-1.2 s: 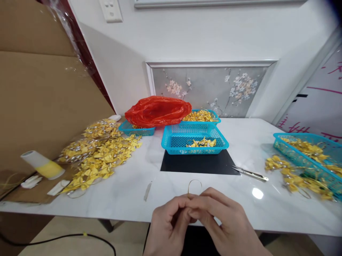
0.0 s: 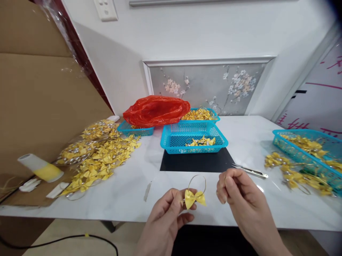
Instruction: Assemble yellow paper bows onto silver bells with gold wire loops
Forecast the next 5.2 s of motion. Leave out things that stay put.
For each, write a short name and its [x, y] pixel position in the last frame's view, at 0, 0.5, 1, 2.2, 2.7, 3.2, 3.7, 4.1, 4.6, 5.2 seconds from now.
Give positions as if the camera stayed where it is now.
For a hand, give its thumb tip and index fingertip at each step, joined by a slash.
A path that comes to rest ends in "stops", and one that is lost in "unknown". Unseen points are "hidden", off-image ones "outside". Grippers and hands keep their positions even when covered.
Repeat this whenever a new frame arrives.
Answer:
yellow bow with silver bell and gold loop: [194, 198] [198, 204] [198, 198] [196, 201] [189, 198] [192, 201] [190, 197] [194, 205] [189, 202] [193, 203]
left hand: [185, 192]/[187, 207] [188, 193]/[192, 201] [189, 192]/[193, 204] [194, 201]/[178, 215] [186, 195]/[175, 202] [190, 197]/[180, 205] [187, 193]/[178, 204] [193, 200]/[189, 193] [186, 198]/[182, 198] [190, 202]/[189, 203]
right hand: [227, 177]/[224, 186] [220, 182]/[217, 188] [203, 199]/[207, 212] [199, 195]/[206, 217] [211, 200]/[196, 211] [216, 204]/[205, 213] [218, 196]/[205, 209] [222, 195]/[208, 195] [223, 197]/[208, 193] [216, 206]/[201, 212]

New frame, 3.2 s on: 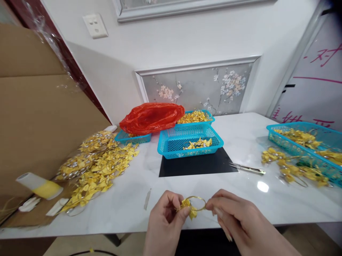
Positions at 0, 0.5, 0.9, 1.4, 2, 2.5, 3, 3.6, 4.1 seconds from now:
left hand: [189, 203]/[179, 211] [185, 199]/[177, 210] [190, 206]/[186, 198] [184, 204]/[179, 204] [187, 207]/[186, 209] [184, 211]/[193, 219] [186, 215]/[193, 223] [180, 212]/[198, 211] [186, 213]/[194, 217]
right hand: [213, 208]/[203, 218] [214, 200]/[203, 213] [216, 198]/[202, 199] [218, 200]/[204, 197] [213, 209]/[198, 217] [205, 209]/[194, 219] [201, 207]/[196, 221] [203, 208]/[197, 223] [197, 206]/[197, 222]

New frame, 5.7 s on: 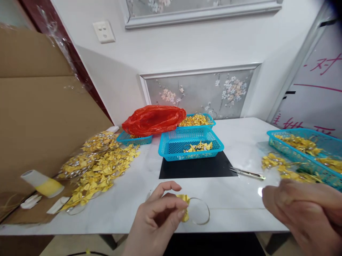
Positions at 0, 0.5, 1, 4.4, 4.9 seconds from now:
yellow bow with silver bell and gold loop: [185, 207] [192, 212] [204, 217] [207, 201] [200, 195]
metal thread snips: [248, 174] [248, 174] [248, 174] [216, 196] [215, 196]
left hand: [184, 205]/[190, 215] [187, 219]/[195, 219] [198, 220]/[211, 219] [201, 197]/[203, 199] unknown

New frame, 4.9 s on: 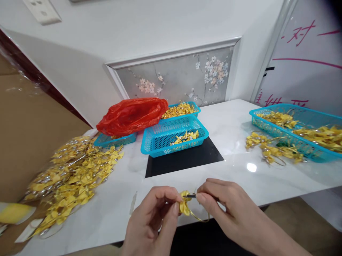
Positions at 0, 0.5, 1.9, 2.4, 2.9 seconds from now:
yellow bow with silver bell and gold loop: [179, 197] [173, 192] [167, 193] [169, 198] [168, 215]
metal thread snips: [194, 196] [203, 168] hidden [215, 181] [215, 181]
right hand: [197, 192]/[201, 210] [207, 172]/[202, 168] [170, 178]/[168, 165] [170, 204]/[168, 170] [175, 206]/[170, 215]

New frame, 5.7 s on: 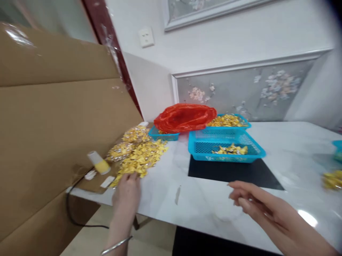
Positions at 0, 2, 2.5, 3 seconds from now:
pile of yellow bow ornaments: [140, 160] [140, 161] [144, 156] [146, 157]
left hand: [138, 177]/[138, 175] [125, 182]/[116, 174] [144, 167]/[139, 163] [163, 172]/[164, 167]

